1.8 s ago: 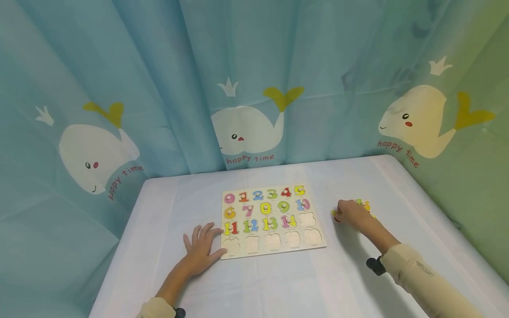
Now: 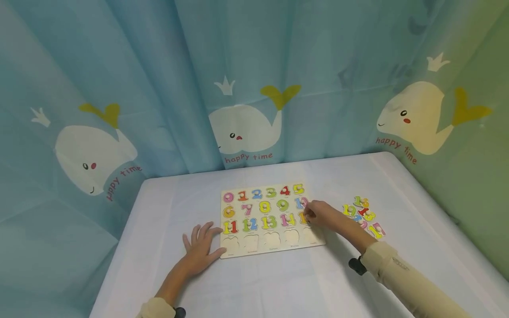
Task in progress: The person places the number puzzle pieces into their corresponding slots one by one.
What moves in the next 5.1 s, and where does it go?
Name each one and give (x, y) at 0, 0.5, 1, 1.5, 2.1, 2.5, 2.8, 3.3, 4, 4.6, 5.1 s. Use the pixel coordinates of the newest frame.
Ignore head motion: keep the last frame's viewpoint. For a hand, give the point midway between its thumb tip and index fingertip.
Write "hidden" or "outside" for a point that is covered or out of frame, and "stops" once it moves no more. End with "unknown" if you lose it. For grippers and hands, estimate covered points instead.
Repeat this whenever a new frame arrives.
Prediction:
green and orange number 16 piece: (361, 202) (359, 202) (355, 202) (357, 204) (314, 214) (293, 226) (268, 241) (235, 248) (229, 245) stops
right hand: (306, 218) (358, 199) (356, 200) (358, 203) (315, 215) (293, 228) (269, 240) (236, 249) (227, 245) (285, 229) (370, 228)

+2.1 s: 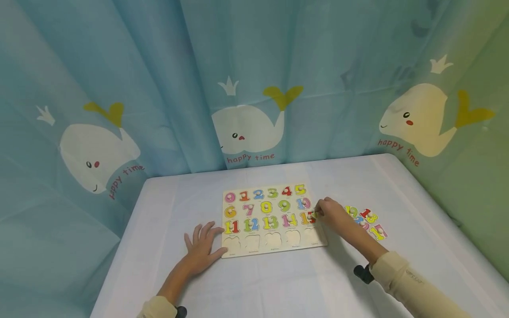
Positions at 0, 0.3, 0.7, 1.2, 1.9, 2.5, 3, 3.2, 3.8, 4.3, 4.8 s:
green and orange number 16 piece: (316, 215) (294, 227) (269, 241) (237, 248) (231, 245) stops
yellow and pink number 17 piece: (379, 232) (379, 232) (379, 232) (379, 232) (379, 232) (379, 232) (377, 231) (376, 230) (363, 232) (330, 236) (302, 237)
right hand: (317, 216) (294, 228) (270, 241) (238, 248) (229, 245) (286, 229) (372, 229) (378, 233) (366, 236) (333, 239) (305, 239)

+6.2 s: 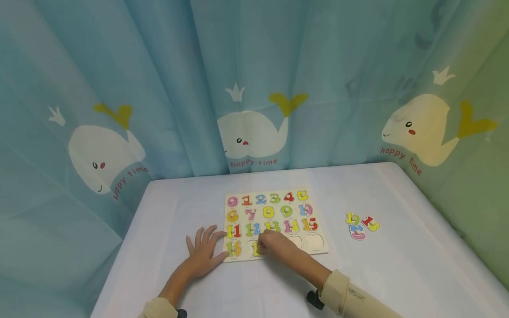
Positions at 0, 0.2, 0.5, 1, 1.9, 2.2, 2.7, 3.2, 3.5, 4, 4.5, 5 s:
red and yellow number 18 piece: (371, 223) (371, 223) (371, 223) (371, 223) (370, 223) (370, 223) (360, 219) (308, 242) (288, 249) (275, 245) stops
right hand: (260, 249) (258, 248) (254, 248) (263, 243) (364, 225) (375, 226) (364, 223) (310, 242) (290, 250) (276, 247) (277, 246) (334, 218)

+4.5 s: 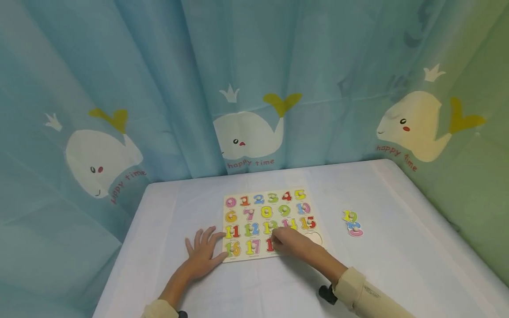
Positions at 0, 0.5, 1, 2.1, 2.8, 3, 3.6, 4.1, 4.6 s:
yellow and green number 19 piece: (350, 216) (348, 214) (347, 212) (292, 243) stops
blue and pink number 20 piece: (355, 229) (355, 229) (355, 229) (355, 229) (355, 229) (355, 229) (353, 228) (352, 228) (318, 237)
right hand: (275, 245) (332, 215) (351, 214) (295, 244) (294, 243) (292, 243) (325, 228) (356, 232) (323, 238)

